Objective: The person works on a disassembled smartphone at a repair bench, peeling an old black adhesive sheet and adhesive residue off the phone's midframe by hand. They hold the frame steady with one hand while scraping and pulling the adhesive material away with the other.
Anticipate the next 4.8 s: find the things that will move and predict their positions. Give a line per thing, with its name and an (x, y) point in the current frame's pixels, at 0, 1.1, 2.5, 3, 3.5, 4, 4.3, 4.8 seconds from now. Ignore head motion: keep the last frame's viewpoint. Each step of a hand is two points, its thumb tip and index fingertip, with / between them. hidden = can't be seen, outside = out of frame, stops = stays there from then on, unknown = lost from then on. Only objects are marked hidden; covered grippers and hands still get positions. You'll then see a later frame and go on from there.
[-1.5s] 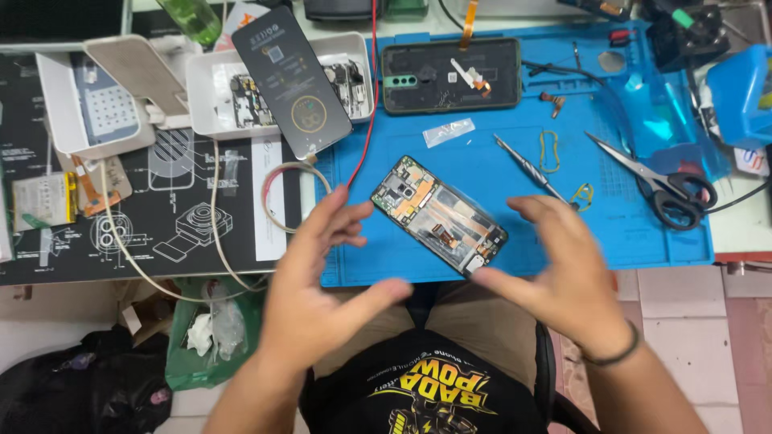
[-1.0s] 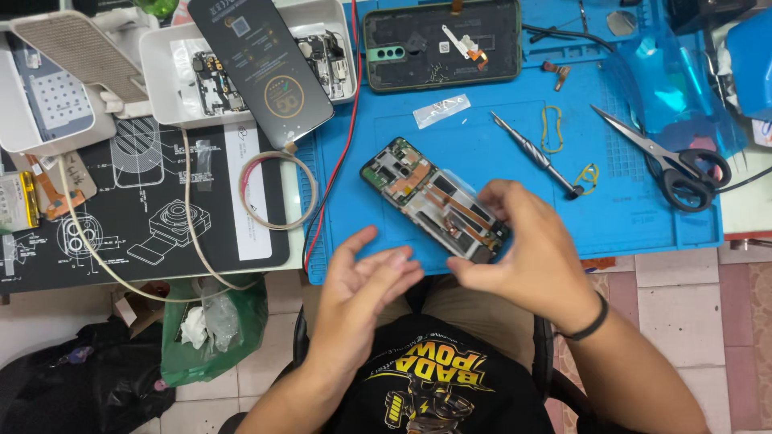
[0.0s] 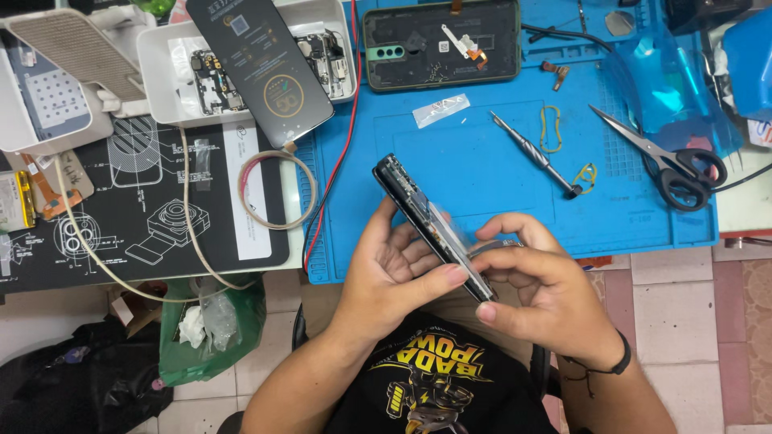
smartphone midframe: (437, 229) (491, 215) (528, 237) (526, 227) (535, 214) (528, 209) (507, 199) (430, 151)
phone display panel with orange flex cable: (427, 234) (461, 219) (476, 244) (468, 241) (451, 240) (440, 239) (438, 223) (390, 185)
left hand: (452, 278)/(411, 186) (481, 250)/(418, 160) (488, 282)/(469, 181) (487, 278)/(464, 179) (481, 278)/(453, 178) (469, 276)/(440, 179) (480, 260)/(431, 162) (458, 194)/(362, 139)
right hand: (482, 312)/(471, 266) (521, 295)/(542, 259) (523, 306)/(501, 170) (528, 296)/(506, 164) (532, 288)/(508, 157) (530, 281)/(503, 153) (510, 272)/(492, 137) (489, 252)/(486, 224)

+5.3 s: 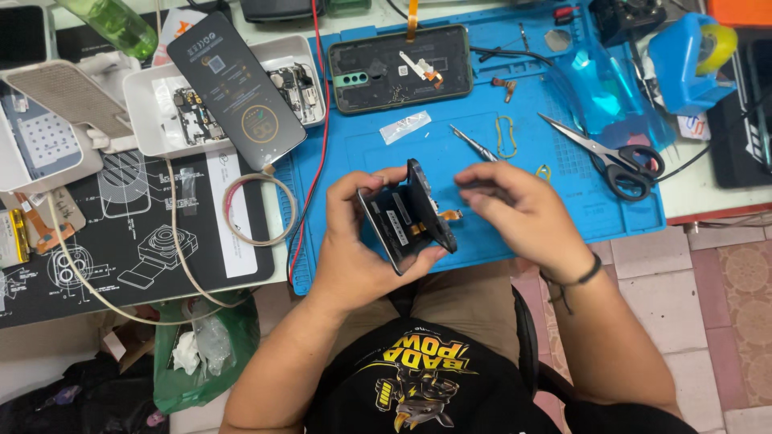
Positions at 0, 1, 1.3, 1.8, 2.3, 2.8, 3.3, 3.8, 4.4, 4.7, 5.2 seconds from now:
smartphone midframe: (431, 206) (431, 211) (431, 211) (435, 196) (452, 196) (467, 192) (477, 198) (470, 221) (446, 229) (448, 231) (456, 238)
phone display panel with orange flex cable: (388, 225) (393, 223) (398, 218) (407, 201) (420, 203) (429, 194) (431, 195) (433, 195) (356, 163) (355, 162) (334, 154)
left hand: (441, 256)/(378, 183) (437, 261)/(385, 173) (435, 257)/(392, 160) (435, 251)/(375, 146) (446, 244)/(387, 150) (442, 237)/(397, 149) (416, 233)/(403, 173) (396, 232)/(402, 197) (375, 207)/(373, 194) (375, 203)/(369, 193) (360, 191)/(347, 177)
right hand: (474, 201)/(464, 181) (449, 226)/(443, 215) (448, 225)/(443, 213) (446, 283)/(445, 183) (451, 256)/(447, 144) (464, 257)/(470, 139) (463, 256)/(485, 144) (439, 267)/(492, 177) (439, 269)/(468, 226) (437, 281)/(469, 231) (457, 292)/(490, 243)

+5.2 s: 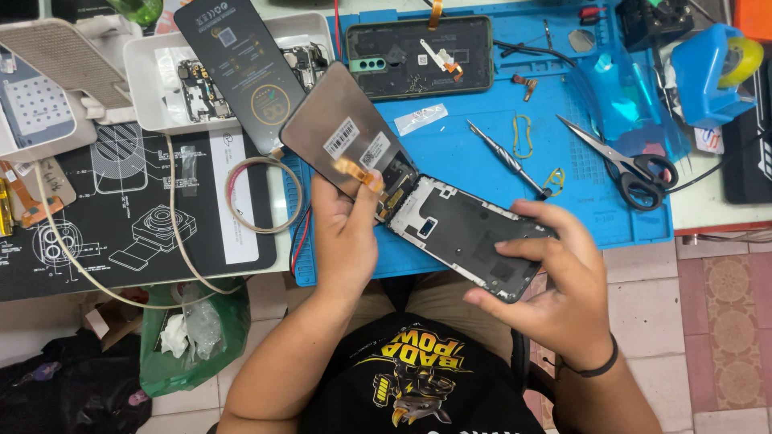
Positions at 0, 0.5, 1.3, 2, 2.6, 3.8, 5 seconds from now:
smartphone midframe: (470, 237) (476, 240) (481, 272) (440, 224) (448, 212) (505, 166) (426, 194)
phone display panel with orange flex cable: (347, 142) (326, 140) (286, 143) (124, 208) outside hidden hidden
left hand: (372, 183)/(359, 167) (351, 169)/(331, 146) (305, 185)/(285, 141) (135, 232)/(129, 205) outside (2, 177)/outside (440, 228)/(384, 138)
right hand: (467, 293)/(506, 245) (483, 295)/(518, 251) (506, 325)/(543, 277) (449, 264)/(476, 233) (467, 255)/(487, 223) (590, 188)/(530, 171) (445, 294)/(451, 228)

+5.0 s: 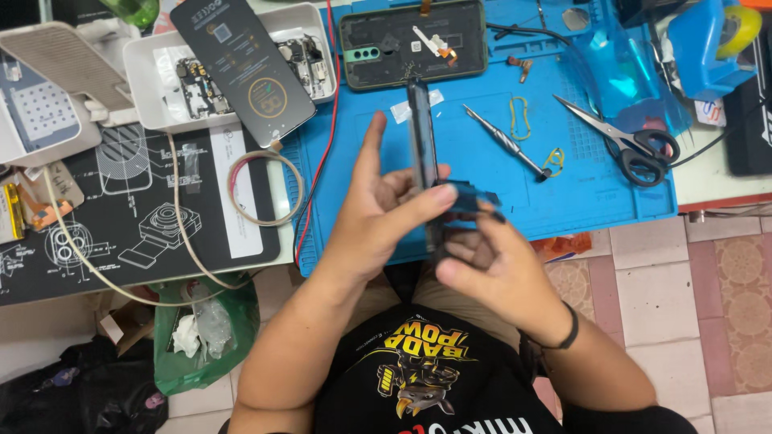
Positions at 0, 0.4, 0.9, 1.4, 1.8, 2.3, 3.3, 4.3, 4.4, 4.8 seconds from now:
smartphone midframe: (425, 169) (439, 228) (414, 176) (410, 191) (410, 209) (408, 273) (442, 205) stops
translucent blue plastic film: (620, 77) (620, 77) (620, 77) (620, 77) (620, 77) (620, 77) (620, 77) (606, 81) (592, 82) (598, 90)
left hand: (441, 198)/(381, 117) (423, 214)/(428, 146) (385, 150)/(400, 115) (371, 167)/(405, 124) (383, 181)/(412, 141) (402, 214)/(429, 193) (367, 348)/(381, 319) (425, 396)/(443, 378) (415, 385)/(427, 356) (423, 372)/(422, 337)
right hand: (449, 269)/(452, 204) (474, 284)/(455, 204) (415, 295)/(427, 277) (437, 288)/(437, 274) (484, 231)/(515, 180) (456, 292)/(429, 219) (472, 239)/(458, 162) (639, 52)/(635, 50) (633, 56)/(630, 53) (617, 58)/(626, 43)

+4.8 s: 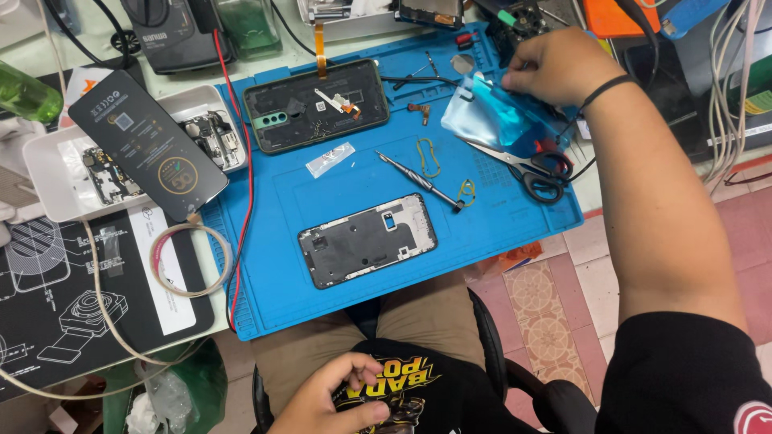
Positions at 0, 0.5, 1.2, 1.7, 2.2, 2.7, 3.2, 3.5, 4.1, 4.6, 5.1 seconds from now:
silver craft knife: hidden hidden (449, 281) (391, 347) (384, 361) (390, 363) (410, 371) (413, 318) (371, 235) (378, 242) (380, 245)
left hand: (381, 413)/(379, 375) (381, 406)/(377, 370) (366, 280)/(339, 259) (373, 355)/(337, 341) (370, 362)/(320, 363) (369, 351)/(318, 358) (364, 361)/(330, 356) (360, 372)/(338, 361) (329, 300)/(255, 208) (342, 303)/(260, 214) (341, 301)/(259, 213)
right hand: (510, 86)/(516, 72) (510, 90)/(505, 70) (431, 249)/(428, 220) (394, 365)/(400, 340) (389, 379)/(393, 355) (381, 364)/(390, 347) (406, 363)/(409, 343) (411, 330)/(407, 310) (350, 243)/(347, 229) (334, 237)/(345, 239) (335, 240)/(347, 246)

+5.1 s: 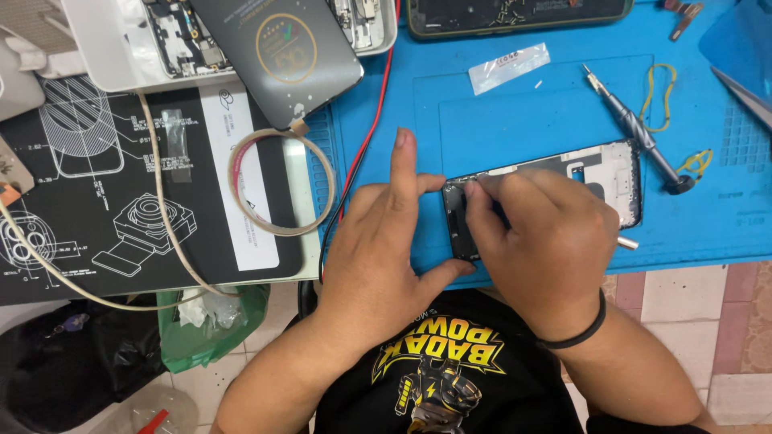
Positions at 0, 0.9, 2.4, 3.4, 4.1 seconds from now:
silver craft knife: (549, 215) (551, 211) (563, 264) stops
left hand: (465, 271)/(398, 132) (464, 272)/(401, 127) (458, 264)/(426, 150) (456, 267)/(427, 156) (454, 269)/(431, 165)
right hand: (475, 188)/(494, 202) (466, 187)/(491, 204) (475, 245)/(498, 252) (476, 249)/(497, 256) (475, 254)/(496, 263)

